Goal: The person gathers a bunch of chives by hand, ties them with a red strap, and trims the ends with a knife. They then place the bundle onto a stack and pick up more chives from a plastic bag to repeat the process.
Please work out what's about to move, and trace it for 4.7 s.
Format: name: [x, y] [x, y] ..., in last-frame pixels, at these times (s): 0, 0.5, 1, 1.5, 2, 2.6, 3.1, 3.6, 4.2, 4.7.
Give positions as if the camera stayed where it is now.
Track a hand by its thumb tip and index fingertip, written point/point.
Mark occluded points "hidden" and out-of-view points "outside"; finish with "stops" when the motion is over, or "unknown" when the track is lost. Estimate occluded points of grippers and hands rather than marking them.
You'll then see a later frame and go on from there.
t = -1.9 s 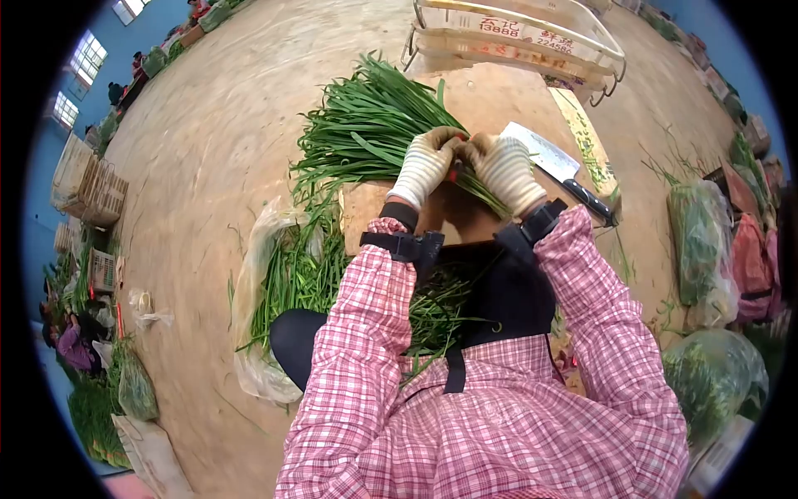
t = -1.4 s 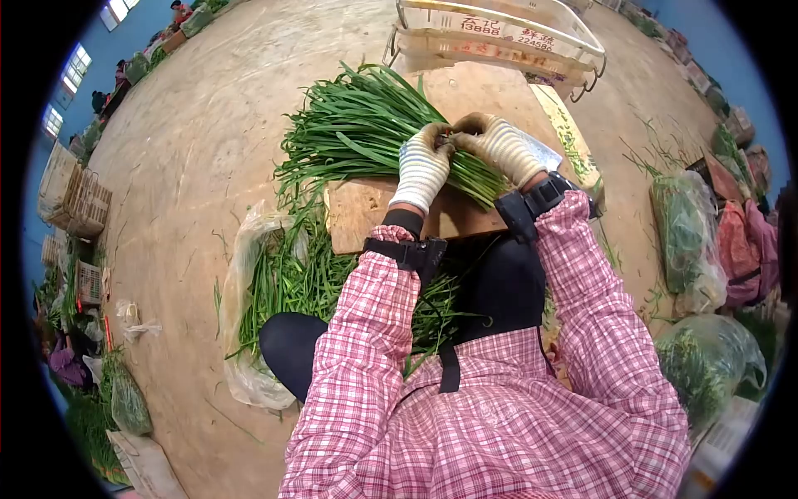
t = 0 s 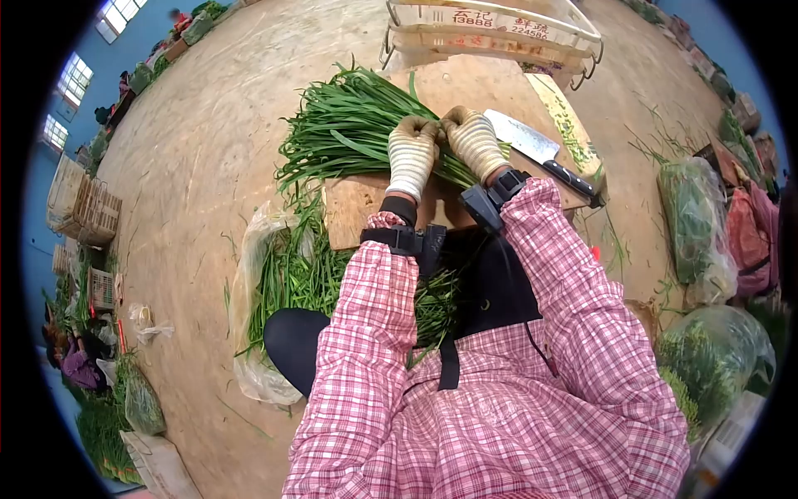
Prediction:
large bundle of green chives: [372, 130] [366, 131] [364, 129] [365, 129] [373, 133] [372, 132] [381, 135] [378, 132] [393, 134] [395, 139]
red strap: [439, 142] [435, 147] [429, 162] [428, 162] [437, 143] [437, 141] [434, 149] [440, 135] hidden hidden
cleaver with black handle: [541, 152] [541, 152] [541, 152] [541, 152] [541, 152] [541, 152] [541, 152] [541, 152] [540, 149] [563, 139]
left hand: [434, 120]/[435, 123] [429, 119]/[425, 122] [432, 135]/[434, 118] [435, 128]/[429, 115] [432, 143]/[433, 137] [433, 141]/[433, 132] [375, 157]/[384, 142] [374, 169]/[378, 146] [429, 183]/[465, 112] [468, 164]/[471, 112]
right hand: [443, 117]/[446, 121] [443, 140]/[450, 138] [435, 136]/[443, 135] [442, 145]/[451, 143] [440, 129]/[442, 125] [437, 129]/[439, 124] [462, 145]/[462, 138] [406, 166]/[402, 158] [554, 170]/[555, 152] [553, 166]/[561, 146]

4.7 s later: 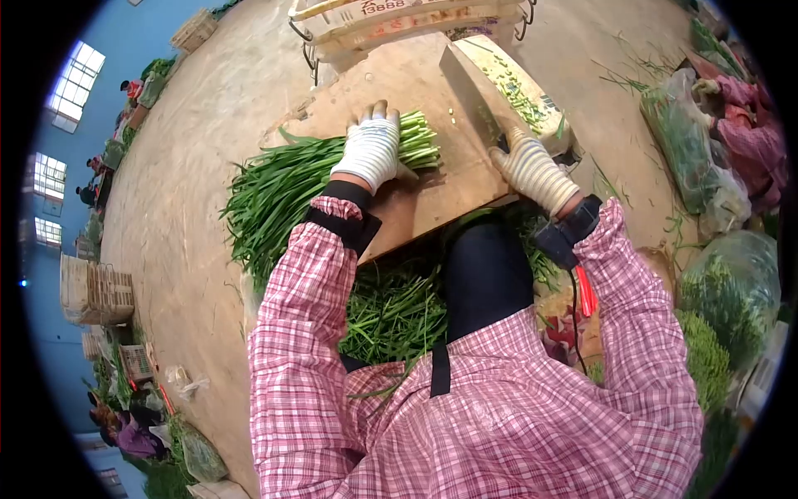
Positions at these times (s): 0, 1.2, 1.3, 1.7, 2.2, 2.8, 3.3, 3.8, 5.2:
large bundle of green chives: [319, 170] [324, 182] [324, 178] [323, 172] [301, 193] [308, 185] [301, 221] [342, 191] hidden
red strap: hidden hidden hidden hidden [370, 164] [362, 161] [346, 242] [388, 315] hidden
cleaver with black handle: [484, 115] [421, 126] [423, 119] [475, 100] [497, 125] stops
left hand: [401, 168]/[389, 111] [420, 158]/[403, 135] [422, 159]/[404, 135] [419, 170]/[392, 113] [382, 196]/[352, 139] [345, 201]/[300, 151] [305, 278]/[350, 247] [348, 262]/[359, 229] [389, 252]/[414, 244]
right hand: [492, 143]/[498, 115] [445, 167]/[445, 164] [445, 162]/[446, 155] [482, 120]/[490, 116] [398, 178]/[386, 116] [392, 173]/[365, 131] [381, 232]/[369, 247] [400, 256]/[376, 211] unknown

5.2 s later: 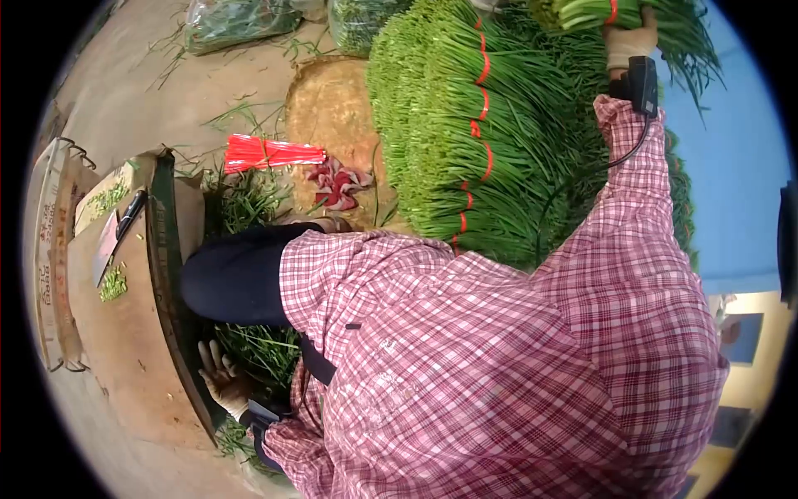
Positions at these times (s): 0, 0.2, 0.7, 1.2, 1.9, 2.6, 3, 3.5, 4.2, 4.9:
large bundle of green chives: [648, 17] [614, 41] [598, 32] [586, 1] [519, 28] [478, 3] [471, 8] [467, 0] outside outside
red strap: [614, 10] [589, 40] [571, 27] outside [507, 26] hidden hidden hidden hidden hidden
left hand: [200, 367]/[202, 340] [197, 368]/[198, 345] [196, 370]/[197, 348] [200, 371]/[200, 351] [201, 376]/[202, 357] [196, 358]/[202, 342] [193, 344]/[201, 332] [194, 338]/[202, 328] [200, 342]/[208, 335] [201, 330]/[207, 322]
right hand: [638, 4]/outside [624, 44]/[610, 32] [608, 32]/[593, 25] outside [522, 31]/[537, 30] [489, 18]/outside [490, 24]/outside [479, 21]/outside [472, 24]/outside outside

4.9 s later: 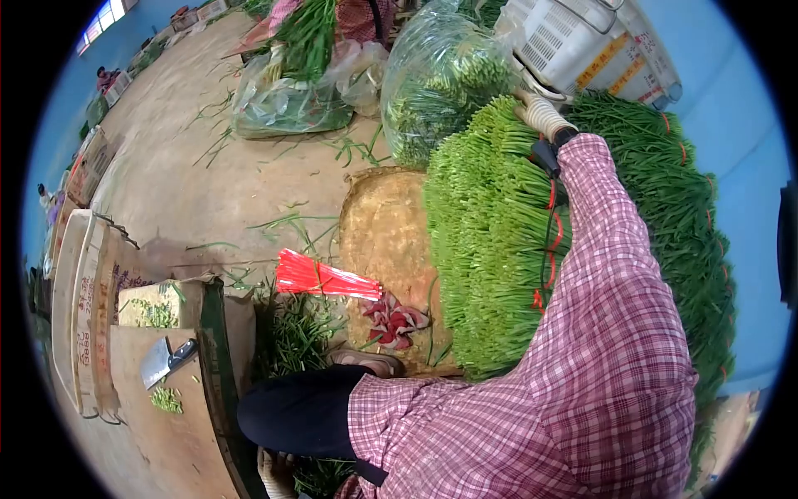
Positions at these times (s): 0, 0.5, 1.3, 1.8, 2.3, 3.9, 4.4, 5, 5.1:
large bundle of green chives: [511, 122] [492, 123] hidden hidden hidden hidden hidden hidden hidden
red strap: hidden hidden [361, 290] [360, 262] [212, 460] outside [205, 494] [188, 446] [183, 447]
left hand: [263, 452]/[264, 439] [268, 451]/[264, 437] outside/[250, 491] [248, 471]/[243, 462] [229, 442]/[220, 429] outside outside [188, 480]/[183, 475] [180, 496]/[174, 497]
right hand: [513, 115]/[513, 96] [487, 138]/[484, 126] [363, 288]/[373, 273] [382, 261]/[389, 263] [268, 418]/[265, 420] [199, 457]/[196, 449] [160, 419]/[156, 422] [158, 401]/[155, 397] [156, 398]/[154, 395]

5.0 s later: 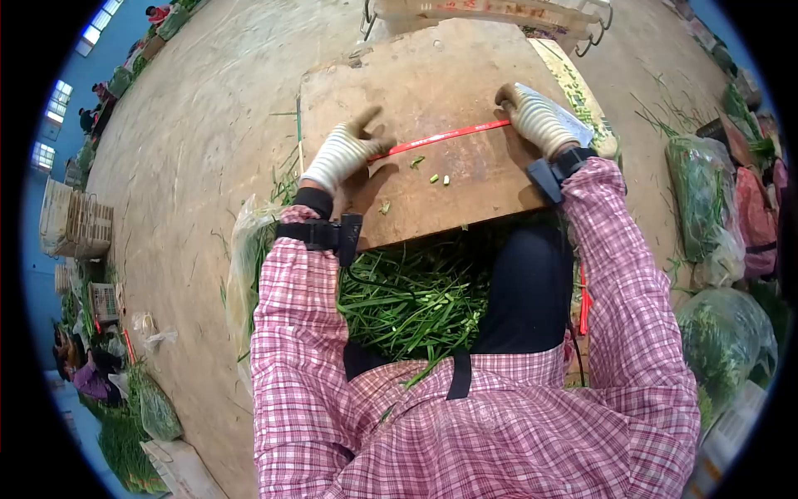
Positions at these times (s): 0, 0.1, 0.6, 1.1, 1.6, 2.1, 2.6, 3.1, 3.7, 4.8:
red strap: [443, 136] [437, 127] [461, 131] stops
loose handful of green chives: [281, 321] [281, 321] [281, 321] [281, 321] [281, 321] [282, 326] [302, 311] [284, 299] [278, 301] [287, 296]
left hand: [386, 129]/[382, 118] [353, 111]/[341, 100] [255, 297]/[256, 270] [281, 364]/[283, 361] [307, 361]/[275, 354] [290, 364]/[281, 357] [270, 336]/[240, 322] [282, 347]/[275, 340] [271, 332]/[255, 331] [253, 336]/[259, 329]
right hand: [506, 103]/[504, 98] [510, 101]/[505, 95] [516, 97]/[506, 81] [281, 330]/[279, 326] [277, 317]/[276, 317] [271, 349]/[246, 348] [293, 342]/[290, 342] [273, 338]/[249, 339] [275, 332]/[259, 327] [272, 322]/[263, 309]

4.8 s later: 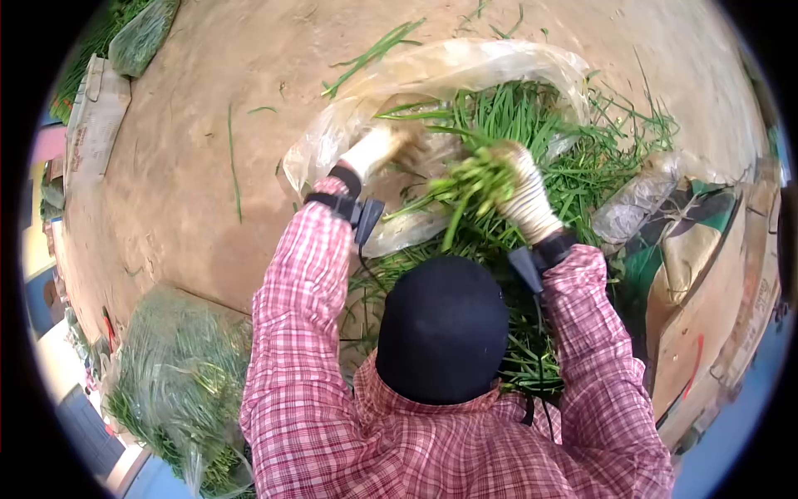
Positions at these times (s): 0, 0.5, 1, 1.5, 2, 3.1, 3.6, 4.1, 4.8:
loose handful of green chives: [496, 162] [577, 153] [522, 162] [620, 125] [776, 200] [418, 305] [392, 304] [403, 290] [465, 304]
left hand: [413, 134]/[422, 134] [396, 155]/[378, 144] [419, 182]/[415, 174] [419, 200]/[412, 182] [508, 191]/[457, 23] [408, 464]/[429, 408] [370, 443]/[374, 399] [376, 431]/[385, 390] [457, 445]/[494, 390]
right hand: [477, 179]/[487, 150] [583, 161]/[587, 144] [536, 181]/[538, 154] [639, 151]/[653, 132] unknown

